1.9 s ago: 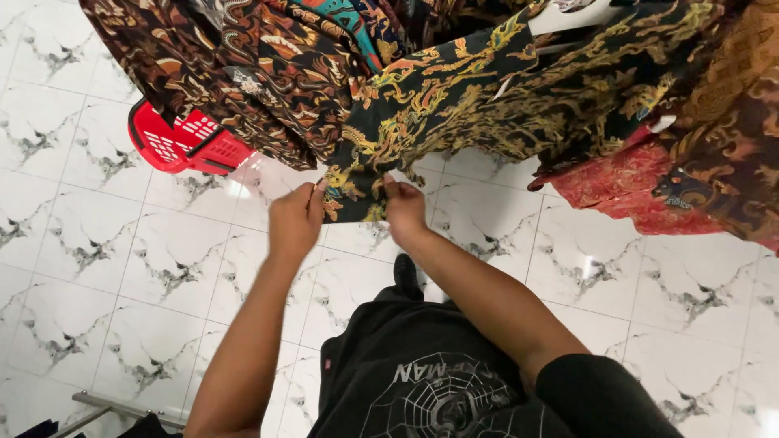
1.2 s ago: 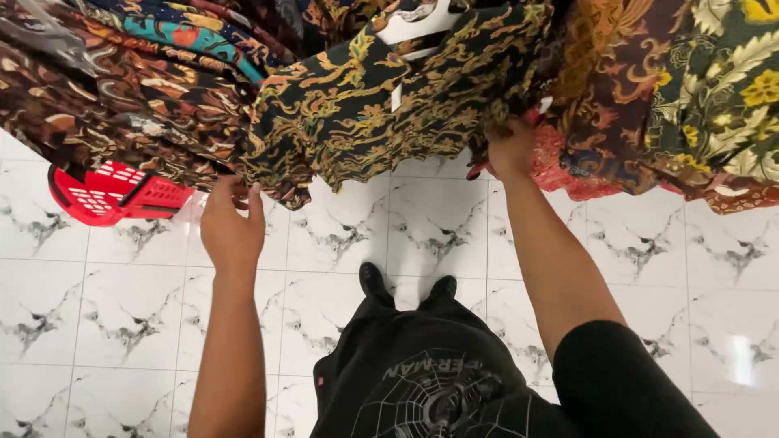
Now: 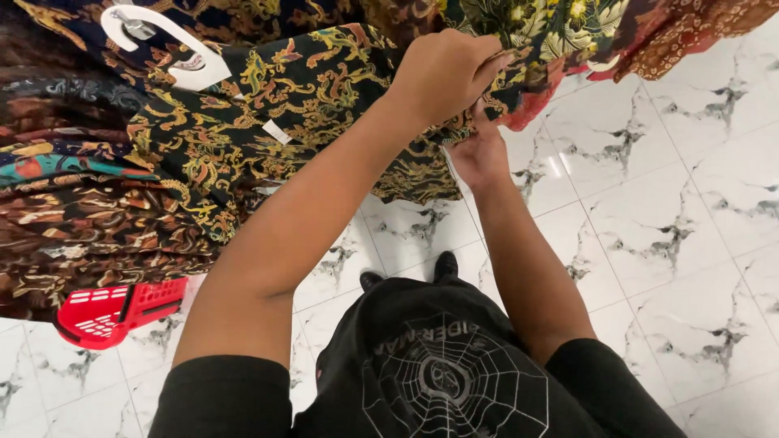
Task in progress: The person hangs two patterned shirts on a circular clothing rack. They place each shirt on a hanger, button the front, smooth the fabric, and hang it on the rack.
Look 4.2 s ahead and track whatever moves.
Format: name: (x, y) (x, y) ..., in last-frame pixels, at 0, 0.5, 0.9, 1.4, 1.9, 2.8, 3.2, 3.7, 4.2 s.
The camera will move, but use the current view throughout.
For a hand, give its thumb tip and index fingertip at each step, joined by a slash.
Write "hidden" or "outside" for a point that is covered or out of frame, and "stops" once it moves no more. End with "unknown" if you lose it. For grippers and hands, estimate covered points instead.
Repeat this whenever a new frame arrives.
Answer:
black and gold batik shirt: (304, 128) (299, 122) (305, 127) (325, 159) (335, 160) (284, 187) (323, 199) (342, 231) (350, 226)
right hand: (477, 103)/(465, 91) (475, 103)/(480, 104) (418, 166)/(428, 167) (432, 215)/(432, 220) (488, 171)/(482, 180) (441, 160)/(445, 169) (463, 206)/(462, 221) (504, 188)/(506, 210) (500, 219)/(500, 240)

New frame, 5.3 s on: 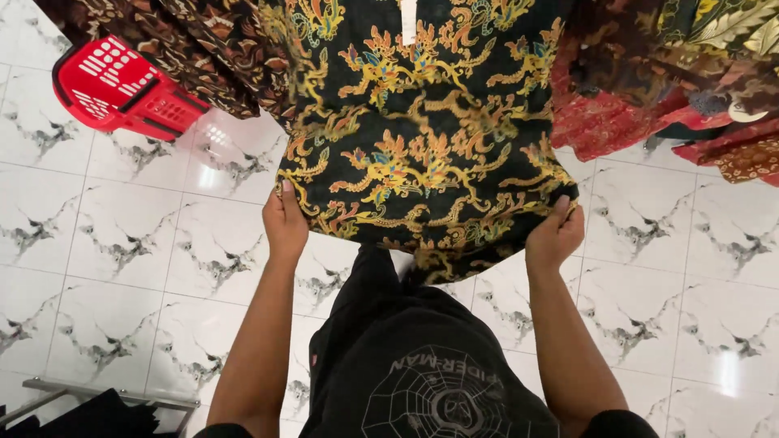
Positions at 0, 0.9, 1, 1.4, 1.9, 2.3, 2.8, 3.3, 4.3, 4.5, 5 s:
black and gold batik shirt: (420, 122) (425, 132) (419, 132) (412, 115) (407, 44) outside outside outside outside outside outside
left hand: (280, 189)/(300, 204) (324, 235)/(331, 244) (322, 226)/(329, 235) (308, 204)/(312, 217) (297, 106)/(277, 87) outside outside outside outside outside outside
right hand: (565, 203)/(555, 225) (513, 254)/(506, 261) (516, 244)/(511, 252) (525, 215)/(518, 229) (508, 115)/(519, 115) outside outside outside outside outside outside

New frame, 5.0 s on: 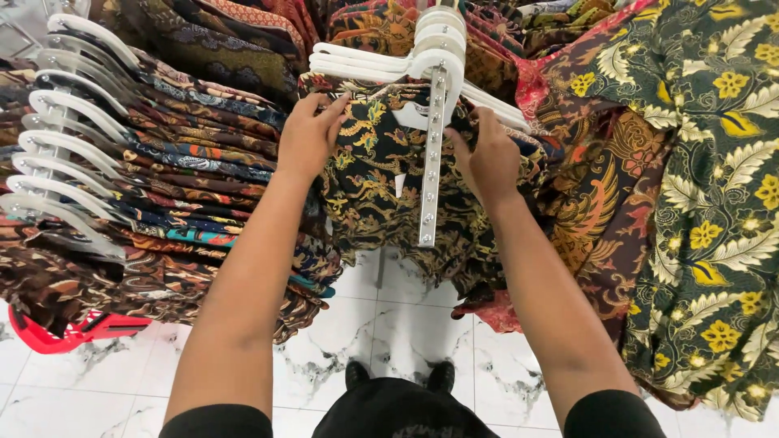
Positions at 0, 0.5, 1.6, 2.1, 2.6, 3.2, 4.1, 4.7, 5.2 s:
black and gold batik shirt: (402, 189) (418, 190) (425, 189) stops
clear plastic hanger: hidden (478, 100) (488, 102) (500, 96) (535, 72) (644, 240) (428, 265) (418, 259) (418, 259)
left hand: (339, 116)/(347, 93) (371, 127)/(379, 82) (368, 132)/(376, 87) (368, 134)/(375, 90) (369, 132)/(376, 88) (389, 194)/(399, 175) (345, 272)/(348, 262) (507, 197)/(525, 172) (684, 29)/outside
right hand: (444, 132)/(472, 117) (505, 114)/(505, 103) (518, 112)/(526, 101) (538, 101)/(556, 102) (568, 57)/(605, 50) (688, 246)/(725, 254) (474, 272)/(491, 263) outside/(776, 200) outside

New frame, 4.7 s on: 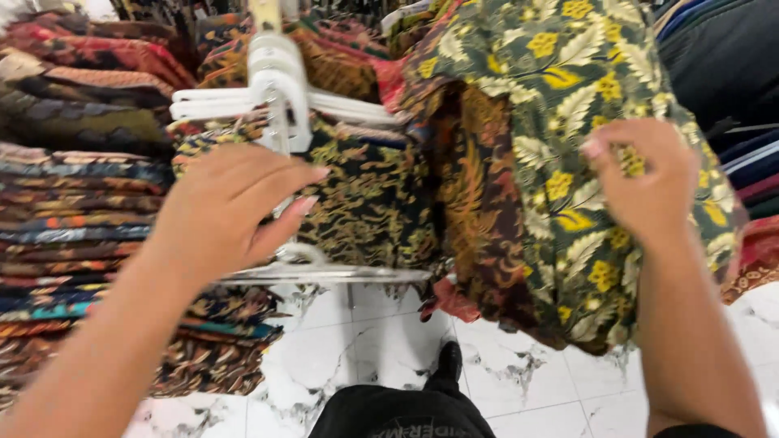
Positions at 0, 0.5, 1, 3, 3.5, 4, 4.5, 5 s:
green shirt with yellow flowers: (572, 170) (572, 170) (538, 138) outside outside (352, 381) (367, 377) (356, 373)
left hand: (305, 201)/(318, 174) (481, 10)/outside outside outside outside outside outside outside
right hand: (597, 138)/(595, 143) outside outside unknown

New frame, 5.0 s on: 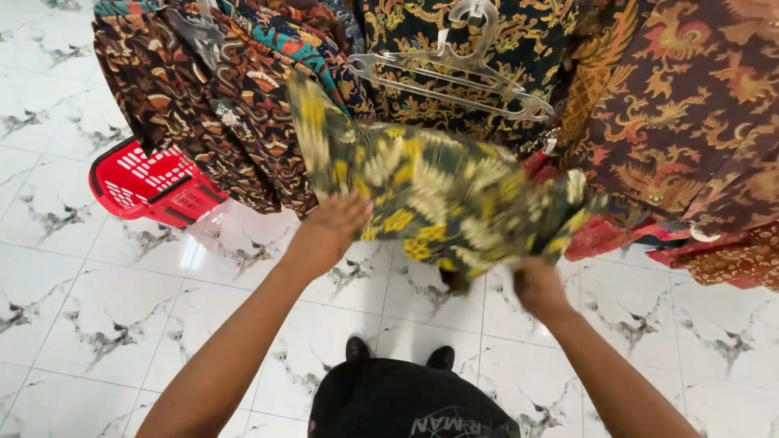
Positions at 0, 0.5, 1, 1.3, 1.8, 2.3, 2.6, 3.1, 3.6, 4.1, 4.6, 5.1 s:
green shirt with yellow flowers: (438, 201) (416, 278) (422, 289) (422, 251) (483, 238) (486, 202) (462, 192) (469, 186) (434, 187) (395, 185) (386, 172) (403, 170)
clear plastic hanger: (453, 75) (453, 75) (453, 75) (453, 75) (453, 75) (453, 75) (453, 75) (453, 75) (453, 75) (439, 73) (498, 80) (524, 183)
left hand: (341, 235)/(353, 226) (323, 232)/(335, 221) (344, 260)/(346, 237) (347, 226)/(353, 226) (413, 215)/(422, 199) (422, 171)/(440, 156) (415, 173)/(420, 167) (413, 165)/(421, 163) (411, 158)/(413, 148) (407, 166)/(401, 170) (387, 127)/(385, 131) (413, 128)/(412, 130)
right hand: (523, 277)/(525, 262) (525, 255)/(522, 261) (514, 306)/(505, 278) (539, 249)/(534, 246) (547, 219)/(544, 218) (562, 201)/(551, 190) (545, 182)/(542, 177) (528, 151)/(527, 157) (482, 152)/(486, 150) (458, 80)/(463, 46) (512, 81)/(510, 90) (540, 188)/(540, 211)

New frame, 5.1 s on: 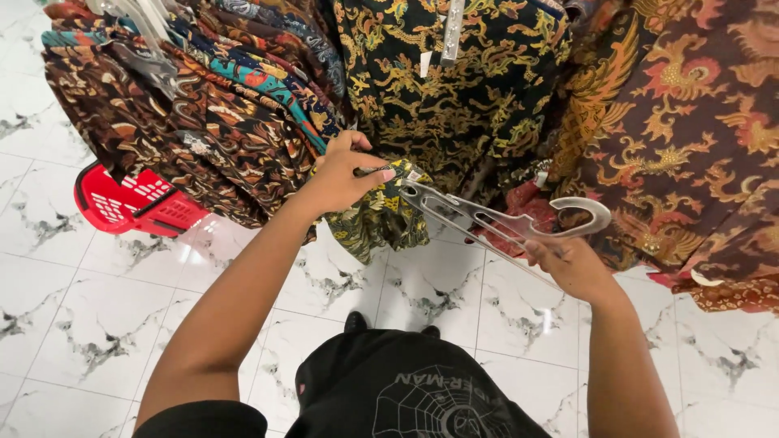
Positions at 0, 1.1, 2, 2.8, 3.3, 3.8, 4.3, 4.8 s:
green shirt with yellow flowers: (377, 217) (415, 222) (406, 203) (455, 206) (449, 194) (436, 164) (417, 175) (416, 169)
clear plastic hanger: (511, 229) (459, 211) (408, 196) (453, 138) (480, 134) (457, 95) (442, 117) (440, 118)
left hand: (388, 173)/(389, 172) (423, 170)/(444, 162) (384, 139)/(402, 137) (394, 136)/(387, 117) (422, 155)/(413, 132) (403, 128)/(391, 94) (389, 122)/(388, 113) (324, 140)/(321, 122)
right hand: (526, 241)/(526, 263) (459, 220)/(455, 227) (445, 212)/(452, 200) (561, 230)/(549, 212) (483, 211)/(502, 192) (483, 117)/(508, 94) (472, 128)/(487, 116) (506, 151)/(524, 134)

